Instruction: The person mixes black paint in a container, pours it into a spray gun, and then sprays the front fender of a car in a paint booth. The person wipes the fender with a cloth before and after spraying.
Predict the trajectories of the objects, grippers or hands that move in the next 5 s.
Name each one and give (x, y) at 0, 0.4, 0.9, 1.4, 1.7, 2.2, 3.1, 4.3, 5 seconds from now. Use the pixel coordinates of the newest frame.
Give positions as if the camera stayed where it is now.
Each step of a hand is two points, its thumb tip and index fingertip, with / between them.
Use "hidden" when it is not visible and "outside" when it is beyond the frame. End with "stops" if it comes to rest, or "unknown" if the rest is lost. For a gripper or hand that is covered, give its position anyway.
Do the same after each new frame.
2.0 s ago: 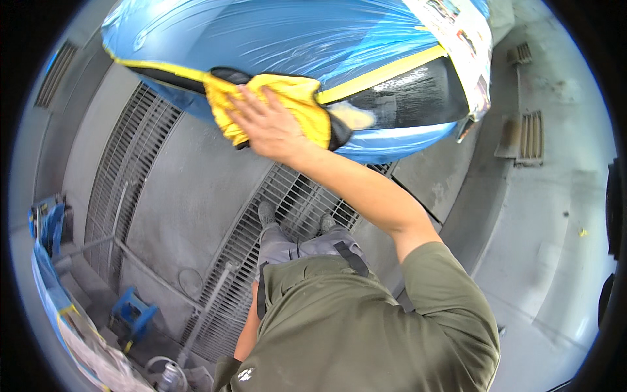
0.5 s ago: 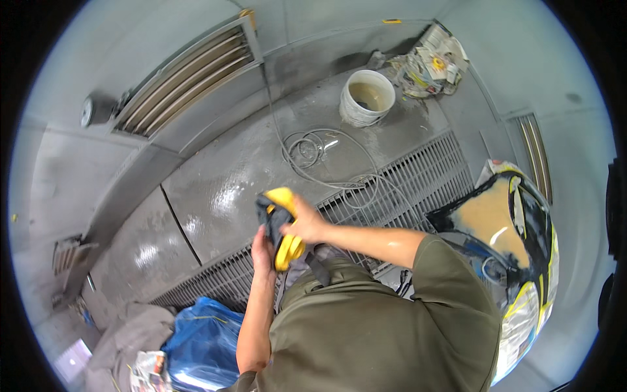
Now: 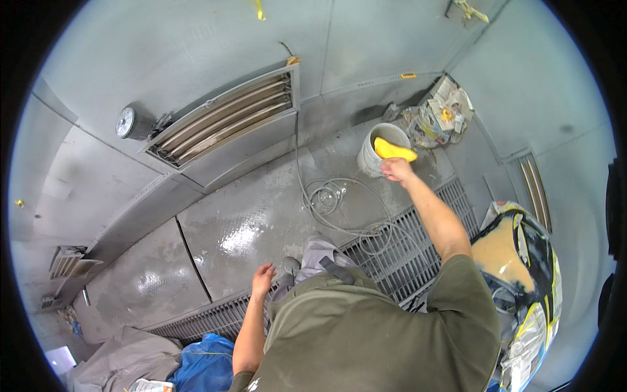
yellow and grey cloth: (394, 150) (375, 141) (375, 141) hidden hidden hidden hidden hidden hidden
yellow air blow gun with hose: (292, 60) (292, 60) (318, 28) (221, 219) (202, 356) (210, 376) (130, 388) outside outside
left hand: (272, 268)/(271, 266) (261, 301)/(263, 301) (282, 264)/(273, 262) (264, 190)/(249, 191) (230, 295)/(215, 293) outside outside outside outside
right hand: (384, 160)/(382, 160) (299, 63)/(300, 58) (332, 14)/(330, 12) (219, 224)/(185, 229) (214, 346)/(205, 352) (208, 369)/(211, 373) (133, 387)/(134, 388) outside outside

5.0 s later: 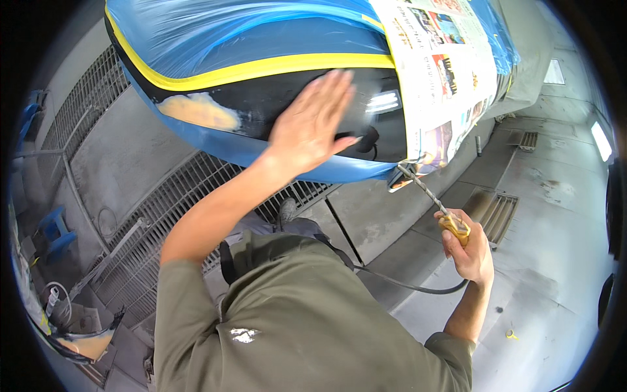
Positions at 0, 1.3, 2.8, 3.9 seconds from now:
yellow air blow gun with hose: (454, 226) (442, 220) (404, 202) (401, 203)
left hand: (345, 144)/(335, 91) (216, 126)/(176, 96) (183, 97)/(145, 75) (214, 118)/(182, 78)
right hand: (445, 232)/(440, 218) (430, 226)/(423, 211) (388, 214)/(379, 197) (387, 216)/(379, 199)

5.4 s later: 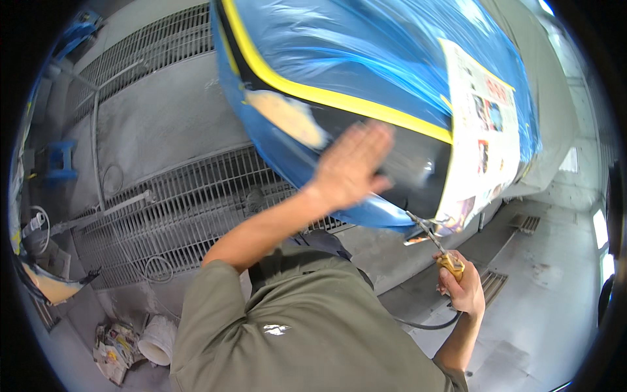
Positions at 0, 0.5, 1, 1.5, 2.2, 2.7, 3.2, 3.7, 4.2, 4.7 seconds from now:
yellow air blow gun with hose: (451, 264) (460, 273) (441, 278) (291, 291) (64, 196) (33, 210) (36, 259) (29, 254) hidden hidden
left hand: (379, 173)/(377, 125) (366, 151)/(360, 113) (265, 102)/(242, 82) (203, 234)/(198, 223) (74, 259)/(65, 259) unknown
right hand: (441, 271)/(435, 261) (452, 277)/(447, 270) (432, 283)/(427, 275) (285, 303)/(278, 283) (64, 205)/(65, 195) (34, 221)/(35, 210) (39, 271)/(40, 260) (30, 261)/(33, 250) (24, 255)/(27, 244) unknown

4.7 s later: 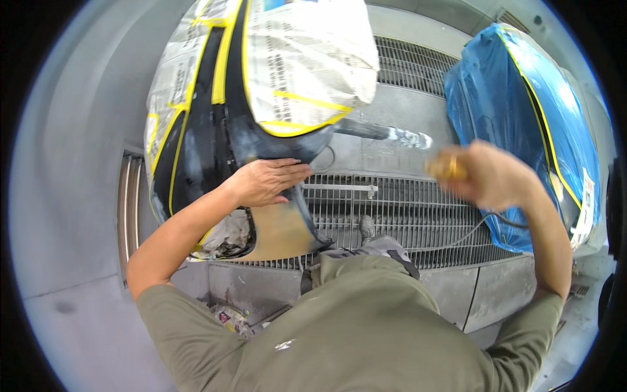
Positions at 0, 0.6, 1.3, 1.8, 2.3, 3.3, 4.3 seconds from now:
yellow air blow gun with hose: (447, 169) (413, 175) outside (407, 4) (381, 9) (386, 42) (320, 97)
left hand: (285, 203)/(307, 173) (267, 137)/(243, 97) (256, 27)/(260, 11) (254, 54)/(235, 42) (230, 133)/(205, 103) (223, 137)/(196, 109) (206, 143)/(178, 131)
right hand: (441, 187)/(437, 171) (413, 189)/(411, 170) (392, 4)/(409, 15) (401, 9)/(407, 16) (376, 16)/(380, 19) (383, 58)/(379, 51) (319, 119)/(324, 106)

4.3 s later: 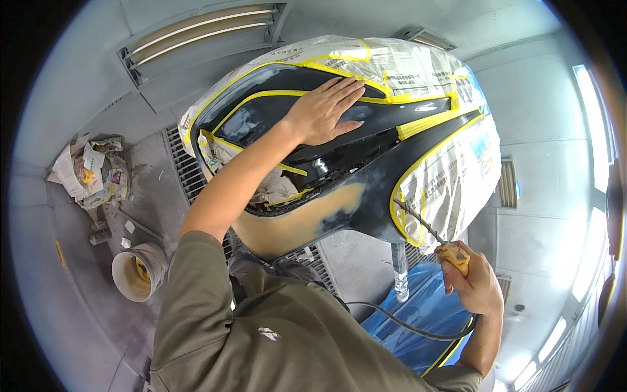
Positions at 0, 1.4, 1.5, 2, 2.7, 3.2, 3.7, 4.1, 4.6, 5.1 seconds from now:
yellow air blow gun with hose: (454, 256) (425, 249) (422, 246) (406, 243) (412, 266) (417, 275) (406, 312) (414, 313) (406, 318) (405, 328)
left hand: (353, 127)/(359, 91) (233, 125)/(252, 89) (246, 120)/(264, 84) (213, 144)/(204, 120) (255, 113)/(227, 122) (338, 143)/(341, 109) (294, 164)/(271, 130) (361, 199)/(364, 162) (285, 250)/(294, 221) (309, 241)/(316, 212)
right hand: (444, 264)/(443, 255) (410, 261)/(410, 250) (410, 259)/(409, 249) (396, 256)/(394, 249) (400, 274)/(397, 266) (406, 284)/(407, 277) (396, 319)/(396, 310) (403, 322)/(403, 313) (400, 325)/(399, 314) (400, 334)/(399, 325)

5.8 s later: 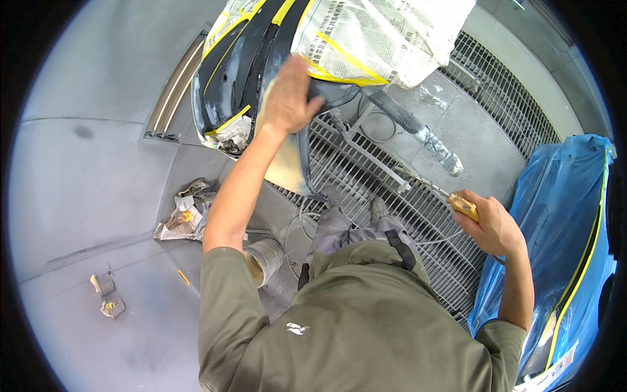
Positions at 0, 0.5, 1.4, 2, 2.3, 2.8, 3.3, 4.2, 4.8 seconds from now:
yellow air blow gun with hose: (463, 206) (405, 228) (317, 295) (263, 284) (232, 265) (252, 263) (217, 241) (190, 216) (193, 203)
left hand: (324, 101)/(309, 66) (291, 150)/(289, 117) (320, 186)/(335, 185) (302, 139)/(334, 129) (256, 163)/(282, 174) (319, 180)/(339, 184) (231, 141)/(251, 154) (199, 113)/(215, 121) (202, 120)/(217, 117)
right hand: (456, 219)/(455, 202) (393, 236)/(401, 224) (310, 296)/(319, 292) (256, 280)/(265, 280) (225, 260)/(233, 261) (247, 261)/(251, 261) (213, 243)/(220, 241) (184, 213)/(193, 213) (184, 200)/(196, 200)

